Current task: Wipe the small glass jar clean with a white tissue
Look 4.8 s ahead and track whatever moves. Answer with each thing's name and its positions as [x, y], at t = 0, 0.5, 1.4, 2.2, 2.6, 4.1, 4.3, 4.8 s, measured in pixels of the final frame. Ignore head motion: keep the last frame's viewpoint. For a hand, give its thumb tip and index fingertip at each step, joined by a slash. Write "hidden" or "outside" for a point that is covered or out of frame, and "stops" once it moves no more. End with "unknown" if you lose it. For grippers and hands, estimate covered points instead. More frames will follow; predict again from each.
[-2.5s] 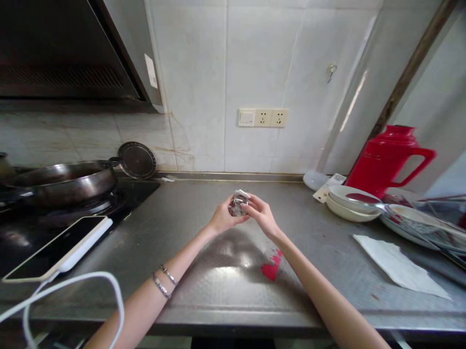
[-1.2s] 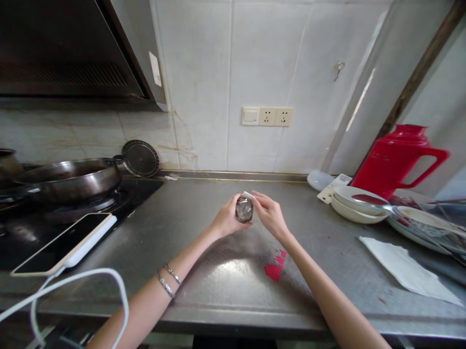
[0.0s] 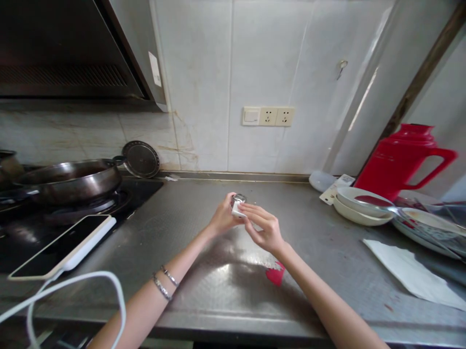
small glass jar: [238, 203] [240, 209] [242, 209] [244, 207] [244, 210] [243, 214] [242, 213] [246, 213]
small folded white tissue: [237, 209] [239, 206] [245, 201] [247, 194] [249, 194] [245, 203] [244, 204] [251, 198]
left hand: [248, 220]/[239, 197] [251, 219]/[248, 207] [254, 220]/[245, 202] [256, 222]/[244, 193] [256, 231]/[236, 188] [251, 228]/[246, 200] [251, 226]/[245, 201] [252, 231]/[247, 200]
right hand: [247, 219]/[236, 213] [242, 219]/[232, 213] [251, 211]/[242, 204] [250, 205]/[246, 195] [247, 206]/[246, 199] [248, 212]/[240, 208] [246, 216]/[239, 214] [257, 200]/[251, 201]

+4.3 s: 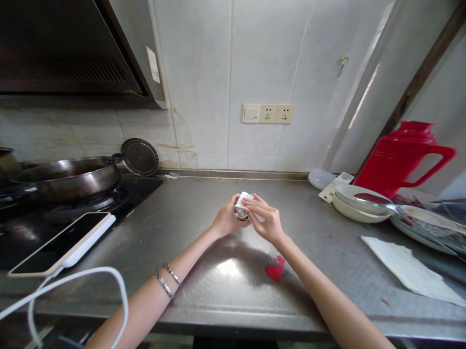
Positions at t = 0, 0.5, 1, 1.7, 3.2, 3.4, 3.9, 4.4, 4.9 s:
small folded white tissue: [244, 201] [251, 195] [244, 200] [243, 201] [251, 196] [245, 199] [242, 202] [241, 199] [234, 211]
left hand: [251, 223]/[245, 198] [252, 228]/[247, 198] [251, 220]/[241, 197] [248, 222]/[244, 200] [255, 220]/[246, 207] [253, 220]/[246, 209] [249, 212]/[245, 209] [250, 214]/[245, 206] [244, 214]/[238, 205]
right hand: [246, 212]/[238, 211] [257, 197]/[251, 198] [249, 208]/[240, 204] [246, 210]/[237, 203] [256, 199]/[250, 198] [252, 207]/[243, 200] [248, 213]/[238, 206] [249, 212]/[237, 206] [244, 219]/[232, 216]

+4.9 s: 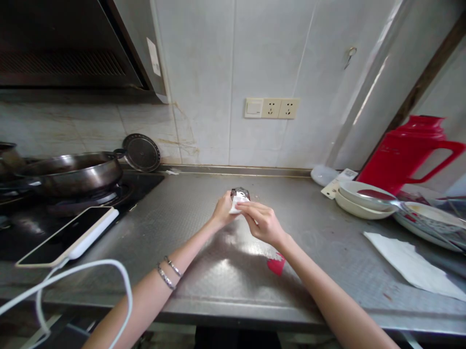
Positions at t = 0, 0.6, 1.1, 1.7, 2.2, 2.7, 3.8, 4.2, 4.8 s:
small glass jar: [240, 197] [242, 197] [246, 199] [252, 198] [248, 206] [246, 205] [246, 203] [243, 202] [243, 200]
small folded white tissue: [237, 205] [249, 191] [260, 186] [255, 182] [251, 192] [247, 193] stops
left hand: [246, 209]/[240, 200] [255, 204]/[249, 198] [258, 210]/[248, 199] [258, 224]/[244, 181] [253, 225]/[252, 193] [252, 219]/[248, 191] [253, 220]/[246, 191] [253, 215]/[246, 195] [255, 212]/[245, 192]
right hand: [246, 213]/[234, 210] [256, 204]/[247, 194] [265, 191]/[258, 191] [257, 191]/[254, 185] [256, 192]/[250, 196] [253, 200]/[246, 194] [256, 197]/[249, 196] [253, 208]/[241, 195] [255, 203]/[245, 195]

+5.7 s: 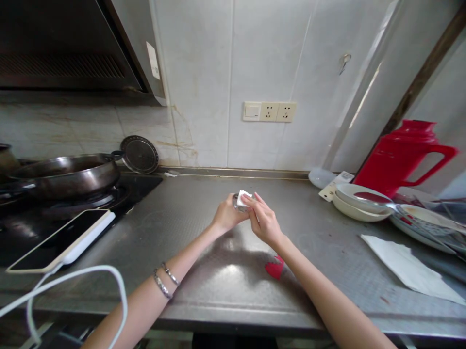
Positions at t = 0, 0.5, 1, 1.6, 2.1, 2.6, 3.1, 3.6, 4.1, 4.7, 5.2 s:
small glass jar: [240, 203] [240, 204] [241, 205] [241, 203] [244, 203] [245, 206] [248, 210] [244, 206] [239, 202] [238, 204] [243, 207]
small folded white tissue: [244, 198] [244, 200] [244, 202] [256, 195] [243, 191] [249, 190] [252, 193] [249, 194] [251, 194] [243, 200] [248, 195]
left hand: [251, 213]/[242, 200] [252, 215]/[243, 205] [254, 214]/[250, 206] [253, 214]/[243, 205] [257, 218]/[248, 193] [250, 233]/[246, 187] [252, 228]/[251, 195] [254, 221]/[245, 194] [248, 215]/[239, 191] [245, 216]/[241, 192] [254, 221]/[248, 196]
right hand: [251, 210]/[241, 198] [253, 209]/[243, 199] [256, 210]/[244, 202] [263, 200]/[257, 198] [246, 205]/[245, 191] [251, 195]/[247, 195] [256, 195]/[252, 198] [255, 201]/[247, 195] [258, 201]/[250, 196] [247, 215]/[236, 210] [256, 202]/[249, 193]

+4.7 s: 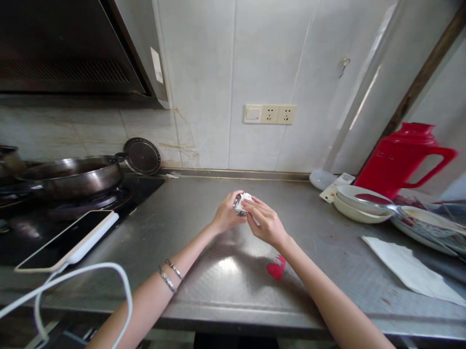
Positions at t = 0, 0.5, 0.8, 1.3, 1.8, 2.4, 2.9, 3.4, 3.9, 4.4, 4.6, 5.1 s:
small folded white tissue: [245, 201] [250, 196] [247, 197] [251, 196] [243, 204] [251, 197] [259, 194] [255, 199] [253, 198] [250, 198] [249, 197] [245, 203]
left hand: [247, 217]/[243, 194] [255, 222]/[249, 198] [254, 218]/[248, 196] [256, 217]/[247, 200] [250, 214]/[242, 197] [254, 212]/[243, 196] [243, 202]/[244, 202] [237, 197]/[249, 210] [244, 203]/[242, 197] [247, 204]/[241, 200] [245, 203]/[240, 199] [234, 198]/[241, 202]
right hand: [249, 216]/[239, 210] [258, 203]/[250, 195] [252, 210]/[242, 200] [259, 203]/[250, 197] [249, 214]/[239, 210] [256, 203]/[249, 197] [264, 196]/[259, 195] [258, 199]/[257, 206] [255, 200]/[251, 210] [254, 202]/[246, 204] [253, 202]/[246, 205] [249, 208]/[241, 205]

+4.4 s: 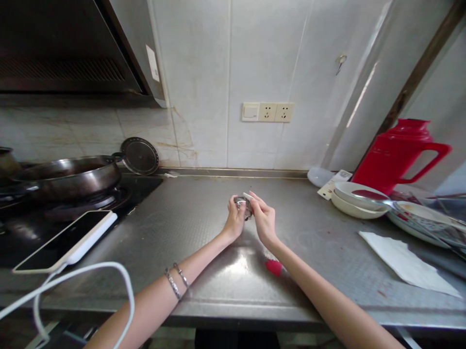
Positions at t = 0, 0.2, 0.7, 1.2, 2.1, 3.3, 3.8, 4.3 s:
small glass jar: [243, 207] [243, 206] [238, 206] [235, 204] [235, 204] hidden [232, 203] [233, 206]
small folded white tissue: [248, 196] [247, 195] [243, 200] [238, 202] [244, 197] [234, 204] [232, 207] [238, 201]
left hand: [245, 202]/[239, 198] [243, 200]/[238, 197] [233, 195]/[239, 200] stops
right hand: [252, 199]/[244, 201] [251, 199]/[244, 202] [247, 205]/[239, 203] [242, 214]/[233, 209] [249, 209]/[242, 204] [237, 220]/[228, 215] [238, 223]/[229, 218] [246, 213]/[238, 209]

